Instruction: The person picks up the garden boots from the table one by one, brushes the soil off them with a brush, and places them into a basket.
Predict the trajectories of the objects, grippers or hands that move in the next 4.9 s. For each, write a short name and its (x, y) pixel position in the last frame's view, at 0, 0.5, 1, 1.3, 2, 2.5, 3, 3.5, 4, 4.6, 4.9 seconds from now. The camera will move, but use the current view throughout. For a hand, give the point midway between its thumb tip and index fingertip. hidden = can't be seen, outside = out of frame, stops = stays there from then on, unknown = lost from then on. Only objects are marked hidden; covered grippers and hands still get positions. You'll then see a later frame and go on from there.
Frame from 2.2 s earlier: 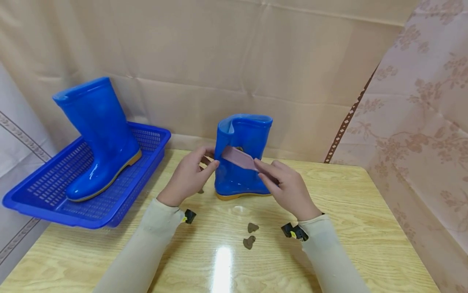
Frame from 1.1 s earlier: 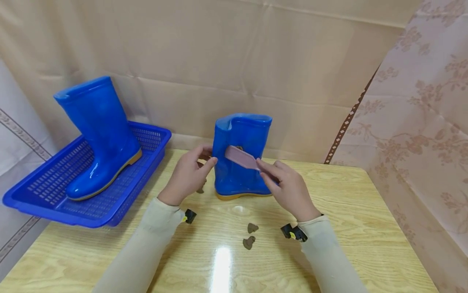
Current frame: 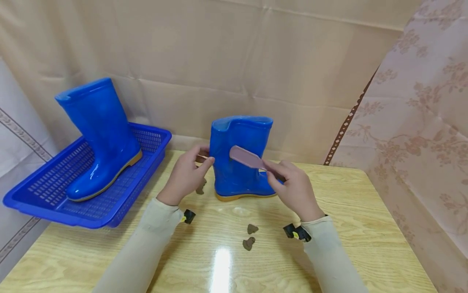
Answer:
brown soil clump: (236, 153) (240, 149) (239, 151) (238, 151) (237, 160) (238, 161) (238, 161) (237, 160) (238, 159) (233, 164) (233, 167)

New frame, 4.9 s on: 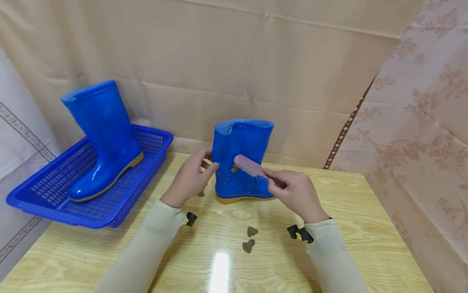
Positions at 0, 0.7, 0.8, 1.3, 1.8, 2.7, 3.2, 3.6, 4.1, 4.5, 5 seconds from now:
pink brush: (257, 170) (255, 178) (255, 180) (254, 179) (255, 174) (257, 166) (257, 173) (258, 166) (260, 170) (257, 167) (261, 173)
brown soil clump: (234, 169) (232, 175) (231, 178) (234, 181) (237, 244) (227, 252) stops
right hand: (267, 176) (263, 185) (263, 186) (263, 185) (264, 180) (267, 178) (266, 184) (267, 181) (268, 185) (265, 179) (273, 189)

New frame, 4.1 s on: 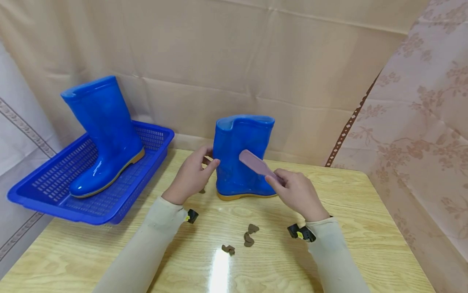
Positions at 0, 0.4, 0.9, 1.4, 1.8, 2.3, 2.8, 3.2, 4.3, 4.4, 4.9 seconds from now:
pink brush: (262, 168) (258, 165) (263, 171) (268, 159) (280, 152) (292, 151) (291, 154) (288, 156) (286, 158) stops
left hand: (219, 154) (221, 155) (219, 154) (219, 154) (219, 155) (219, 155) (228, 167) (230, 170) (230, 167) (230, 166) (225, 162)
right hand: (270, 182) (266, 177) (275, 187) (277, 180) (282, 170) (295, 172) (293, 172) (291, 173) (290, 175) stops

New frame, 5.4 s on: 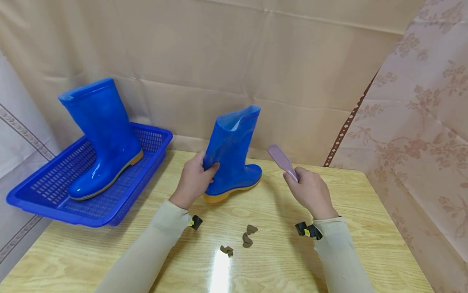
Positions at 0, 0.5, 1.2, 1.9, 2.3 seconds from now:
blue rubber boot: (230, 158) (220, 152) (211, 145) (209, 141) (176, 125)
left hand: (218, 159) (208, 152) (199, 144) (194, 144) (164, 135)

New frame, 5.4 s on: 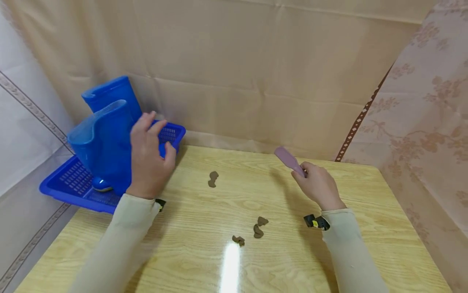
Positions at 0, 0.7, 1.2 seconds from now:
pink brush: (290, 162) (322, 184) (325, 198)
left hand: (165, 130) (206, 153) (209, 157)
right hand: (296, 174) (328, 199) (332, 213)

